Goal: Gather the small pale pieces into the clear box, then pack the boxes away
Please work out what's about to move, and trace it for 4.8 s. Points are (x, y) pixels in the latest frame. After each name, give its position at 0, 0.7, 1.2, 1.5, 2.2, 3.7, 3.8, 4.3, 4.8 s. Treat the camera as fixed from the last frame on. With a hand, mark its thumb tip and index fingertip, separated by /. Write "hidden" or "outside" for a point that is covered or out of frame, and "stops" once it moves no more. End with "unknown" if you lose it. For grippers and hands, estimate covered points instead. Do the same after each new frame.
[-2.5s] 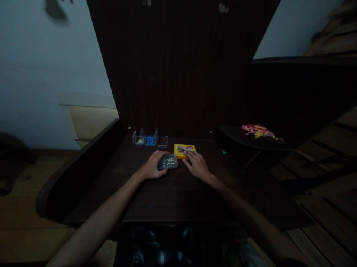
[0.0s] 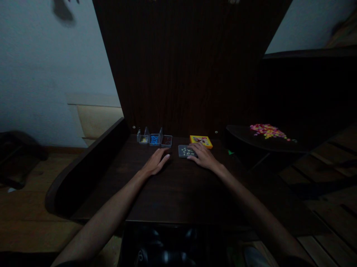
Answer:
clear box of small pale pieces: (187, 151) (199, 137) stops
clear box of dark pieces: (167, 140) (167, 140) (167, 140) (164, 141) (169, 147) (177, 161) (178, 161) (178, 162) (180, 159)
left hand: (169, 155)/(170, 150) (169, 155)/(170, 153) (163, 152)/(164, 148) (160, 152)/(160, 142) (168, 158)/(163, 142) (173, 168)/(179, 159) (173, 168)/(179, 160) (174, 168)/(179, 160) (176, 168)/(174, 146)
right hand: (188, 157)/(186, 149) (201, 141)/(199, 137) (179, 145)/(176, 132) (161, 148)/(166, 130) (167, 156)/(174, 135) (180, 167)/(175, 159) (180, 167)/(175, 159) (181, 167)/(176, 158) (183, 166)/(179, 157)

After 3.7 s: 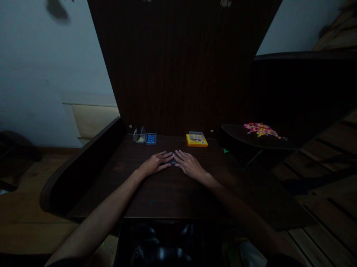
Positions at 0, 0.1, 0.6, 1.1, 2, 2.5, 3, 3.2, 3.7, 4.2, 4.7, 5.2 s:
clear box of dark pieces: (173, 159) (174, 159) (174, 159) (176, 157) (196, 132) stops
clear box of blue pieces: (151, 138) (151, 138) (151, 138) (151, 138) (151, 138) (151, 138) (154, 140) (159, 144) (171, 153) (174, 157) stops
left hand: (170, 166)/(175, 157) (170, 166)/(175, 158) (170, 166)/(176, 158) (173, 166)/(171, 144) (146, 139)/(139, 129) (145, 139)/(145, 132) (149, 140)/(147, 135) (157, 144)/(152, 136) (169, 162)/(165, 142) (169, 164)/(167, 142) (169, 165)/(177, 156) (170, 165)/(177, 159)
right hand: (176, 165)/(171, 157) (177, 165)/(172, 157) (177, 165)/(172, 156) (179, 164)/(175, 155) (199, 137)/(196, 131) (200, 136)/(196, 131) (199, 137)/(195, 127) (193, 143)/(189, 133) (180, 159)/(181, 139) (179, 165)/(182, 142) (180, 166)/(175, 156) (178, 166)/(174, 157)

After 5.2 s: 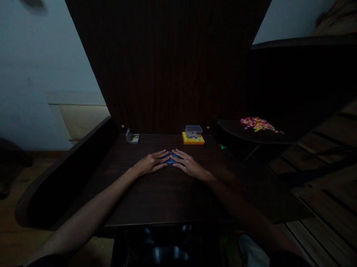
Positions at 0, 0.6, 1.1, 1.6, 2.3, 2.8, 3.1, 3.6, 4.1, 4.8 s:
clear box of blue pieces: (171, 159) (171, 158) (171, 159) (171, 158) (170, 157) (180, 148) (192, 135) (192, 128) stops
left hand: (165, 166)/(172, 159) (166, 166)/(172, 159) (165, 166)/(172, 159) (165, 166)/(172, 159) (148, 146)/(149, 136) (138, 144)/(135, 135) (138, 145)/(136, 138) (138, 145)/(136, 140) (138, 143)/(135, 136) (140, 142)/(136, 134)
right hand: (174, 166)/(169, 157) (174, 165)/(168, 158) (175, 165)/(168, 158) (174, 165)/(168, 157) (172, 164)/(169, 155) (181, 153)/(179, 145) (193, 139)/(193, 133) (194, 131)/(192, 125) (196, 130)/(194, 124) (184, 146)/(181, 137)

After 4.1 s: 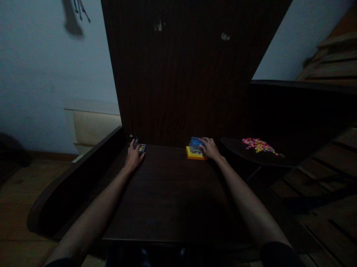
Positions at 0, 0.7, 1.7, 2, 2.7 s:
clear box of cream pieces: (141, 148) (144, 148) (174, 171) stops
left hand: (144, 153)/(142, 146) (146, 153)/(143, 144) (171, 177)/(176, 165) (172, 178)/(178, 170) (172, 177)/(178, 168)
right hand: (200, 145)/(198, 140) (189, 160)/(187, 151) (175, 177)/(174, 162) (176, 177)/(172, 166) (176, 177)/(172, 165)

